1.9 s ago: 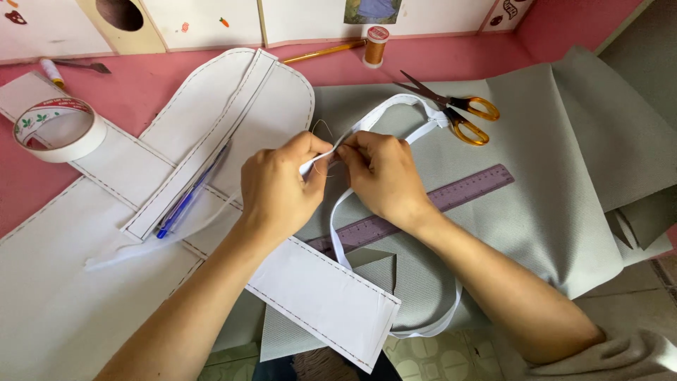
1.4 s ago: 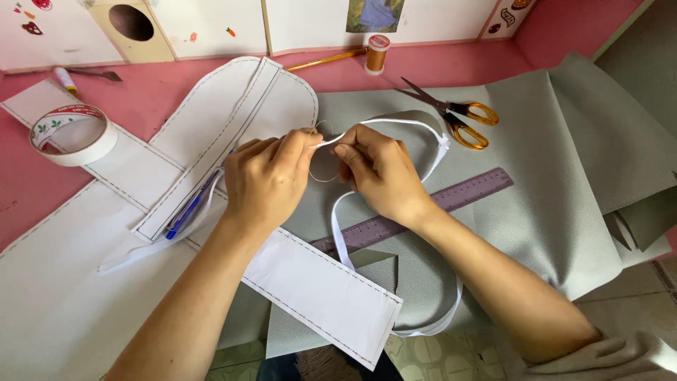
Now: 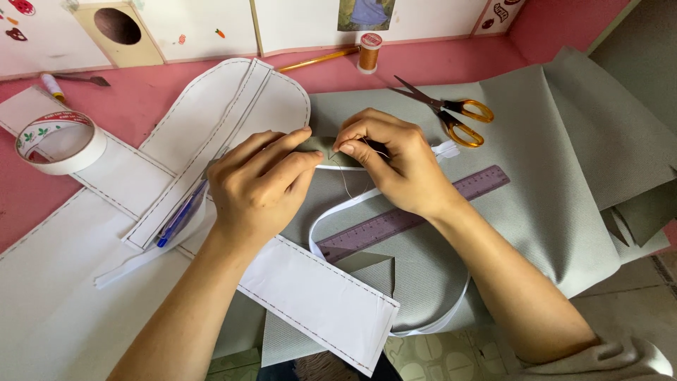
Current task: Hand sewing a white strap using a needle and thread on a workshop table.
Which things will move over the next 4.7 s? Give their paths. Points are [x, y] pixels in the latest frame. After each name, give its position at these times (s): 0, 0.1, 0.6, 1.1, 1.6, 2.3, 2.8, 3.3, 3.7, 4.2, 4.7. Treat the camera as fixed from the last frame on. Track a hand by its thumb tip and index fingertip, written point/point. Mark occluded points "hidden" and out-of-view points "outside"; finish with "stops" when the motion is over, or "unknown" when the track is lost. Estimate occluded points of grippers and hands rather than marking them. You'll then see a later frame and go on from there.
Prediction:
white strap with gray fabric backing: [336, 164] [336, 164] [336, 167] [336, 169] [338, 185] [343, 181] [336, 189] [343, 194] [332, 163] [331, 171] [333, 175]
sewing needle with thread: [333, 152] [333, 153] [334, 154] [334, 157] [332, 173] [336, 171] [330, 179] [338, 191] [322, 169] [331, 158] [325, 155]
left hand: [303, 140]/[314, 165] [302, 140]/[313, 166] [303, 148]/[306, 172] [303, 152]/[306, 172] [313, 167]/[312, 183] [317, 175]/[319, 179] [318, 181]/[323, 182] [322, 189]/[334, 188] [307, 170]/[315, 170] [327, 167]/[326, 171] [333, 166]/[332, 169]
right hand: [339, 143]/[336, 150] [337, 144]/[336, 151] [339, 145]/[337, 152] [336, 149]/[337, 155] [334, 167]/[335, 173] [334, 165]/[337, 164] [326, 173]/[328, 179] [332, 178]/[330, 182] [374, 104]/[369, 98] [336, 152]/[330, 161] [338, 145]/[333, 153]

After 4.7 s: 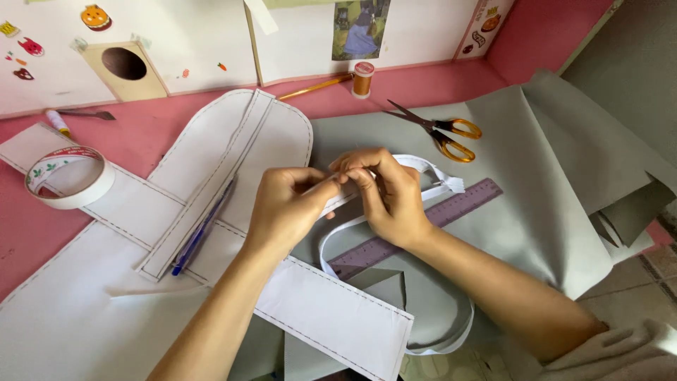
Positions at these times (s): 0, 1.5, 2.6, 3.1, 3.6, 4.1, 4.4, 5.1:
white strap with gray fabric backing: [343, 194] [315, 149] [330, 171] [330, 173] [333, 161] [340, 169] [350, 180] [381, 213]
sewing needle with thread: [338, 176] [332, 189] [335, 177] [332, 180] [330, 167] [336, 174] [350, 162] [382, 137]
left hand: [343, 186]/[341, 188] [293, 162]/[293, 166] [319, 181]/[321, 172] [320, 179]/[323, 172] [313, 169]/[321, 162] [322, 173]/[332, 171] [331, 179]/[345, 179] [366, 222]/[367, 210]
right hand: [351, 166]/[346, 173] [342, 187]/[331, 200] [340, 179]/[333, 189] [342, 182]/[333, 190] [335, 169]/[326, 181] [343, 176]/[338, 186] [348, 165]/[350, 178] [385, 126]/[377, 139]

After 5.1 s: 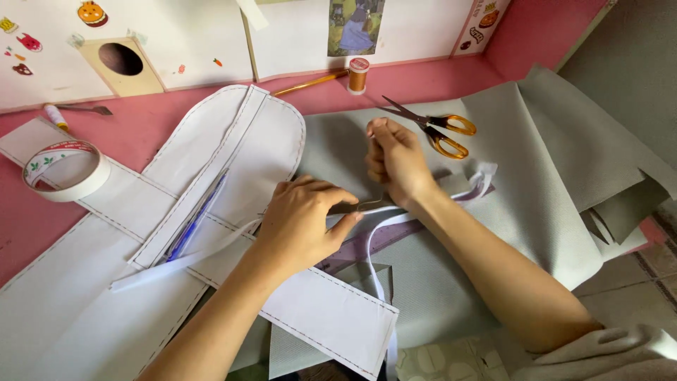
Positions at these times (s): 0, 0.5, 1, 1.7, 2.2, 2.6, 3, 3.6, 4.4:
white strap with gray fabric backing: [368, 207] [371, 213] [367, 211] [363, 204] [337, 177] [300, 154] [311, 159] [313, 160] [324, 167]
sewing needle with thread: [371, 131] [350, 137] [347, 141] [387, 106] [379, 97] [326, 149] [316, 173] [315, 171] [325, 173]
left hand: [352, 216]/[355, 204] [355, 217]/[359, 217] [345, 207]/[350, 201] [333, 222]/[337, 206] [315, 184]/[317, 185] [282, 169]/[284, 162] [298, 171]/[302, 167] [303, 174]/[306, 168] [305, 176]/[311, 172]
right hand: [374, 120]/[366, 134] [355, 133]/[346, 145] [350, 140]/[343, 154] [401, 119]/[386, 111] [383, 109]/[376, 110] [331, 156]/[324, 159] [323, 172]/[314, 176] [328, 173]/[315, 173] [330, 174]/[318, 175]

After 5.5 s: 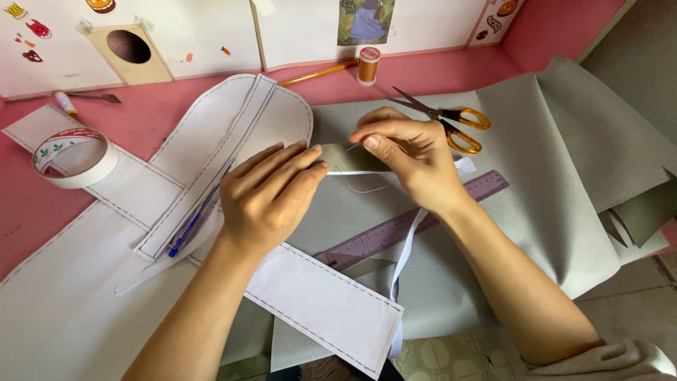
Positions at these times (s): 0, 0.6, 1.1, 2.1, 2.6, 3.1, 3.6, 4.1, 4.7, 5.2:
white strap with gray fabric backing: [347, 164] [345, 170] [346, 173] [353, 182] [335, 174] [330, 193] [326, 189] [340, 175] [306, 138] [323, 158]
sewing needle with thread: [353, 147] [342, 162] [339, 163] [342, 170] [323, 176] [328, 178] [316, 171] [348, 158] [319, 171] [322, 169]
left hand: [319, 160]/[324, 170] [318, 157]/[324, 171] [319, 159]/[325, 174] [325, 169]/[331, 171] [312, 183]/[318, 178] [323, 184]/[323, 184] [319, 182]/[321, 180] [325, 179]/[324, 179] [279, 150]/[277, 145] [313, 170]/[318, 160]
right hand: [363, 139]/[352, 139] [348, 154]/[341, 152] [346, 156]/[338, 155] [342, 151]/[342, 158] [351, 149]/[350, 146] [334, 173]/[329, 178] [323, 172]/[320, 157] [351, 144]/[350, 151] [331, 182]/[323, 183] [336, 171]/[324, 176]

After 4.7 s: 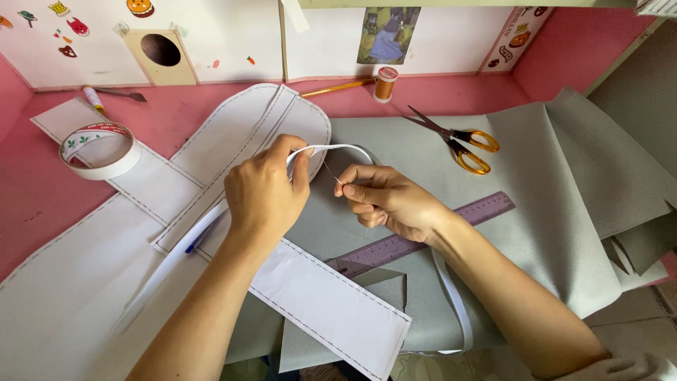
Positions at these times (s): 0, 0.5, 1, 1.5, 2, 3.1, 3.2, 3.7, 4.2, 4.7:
white strap with gray fabric backing: [326, 147] [342, 167] [340, 168] [339, 170] [340, 168] [340, 168] [341, 168] [346, 171] [352, 157] [355, 160]
sewing needle with thread: [336, 179] [339, 177] [341, 173] [341, 173] [342, 172] [343, 172] [344, 172] [344, 179] [347, 165] [345, 168]
left hand: [299, 157]/[299, 151] [332, 177]/[337, 169] [332, 175]/[337, 168] [334, 176]/[337, 170] [333, 174]/[338, 169] [333, 174]/[341, 167] [333, 175]/[339, 169] [330, 179]/[335, 172] [333, 160]/[340, 155] [333, 162]/[342, 161]
right hand: [346, 190]/[339, 191] [352, 180]/[341, 184] [352, 178]/[340, 182] [350, 178]/[341, 184] [351, 179]/[341, 183] [354, 176]/[341, 177] [354, 176]/[342, 177] [356, 181]/[344, 182] [356, 166]/[341, 174] [350, 166]/[345, 187]

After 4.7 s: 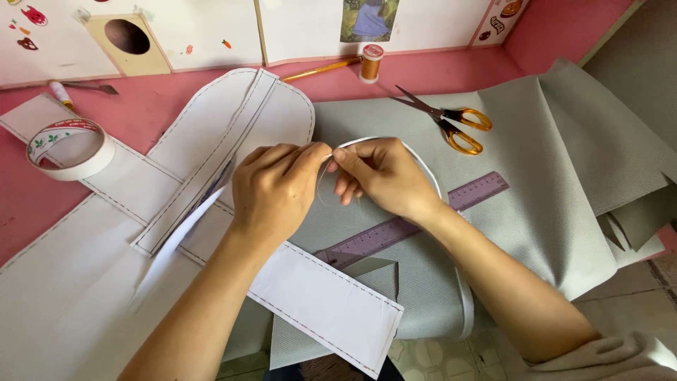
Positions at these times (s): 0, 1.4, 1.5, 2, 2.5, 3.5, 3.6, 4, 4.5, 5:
white strap with gray fabric backing: [338, 148] [348, 167] [348, 166] [360, 189] [356, 191] [327, 183] [329, 183] [328, 182] [330, 164] [350, 161]
sewing needle with thread: [329, 157] [340, 156] [353, 145] [415, 92] [413, 88] [338, 181] [339, 181] [336, 177] [339, 165] [341, 155]
left hand: [316, 151]/[325, 150] [325, 171]/[332, 164] [326, 171]/[333, 164] [329, 188]/[342, 178] [327, 192]/[333, 182] [314, 184]/[319, 175] [314, 184]/[319, 175] [314, 182]/[320, 176] [315, 169]/[319, 163] [319, 158]/[327, 173]
right hand: [334, 154]/[330, 177] [343, 148]/[341, 145] [345, 145]/[341, 142] [418, 92]/[413, 93] [416, 94]/[408, 91] [346, 187]/[337, 186] [347, 186]/[341, 188] [349, 183]/[341, 187] [350, 173]/[342, 176] [373, 134]/[361, 130]

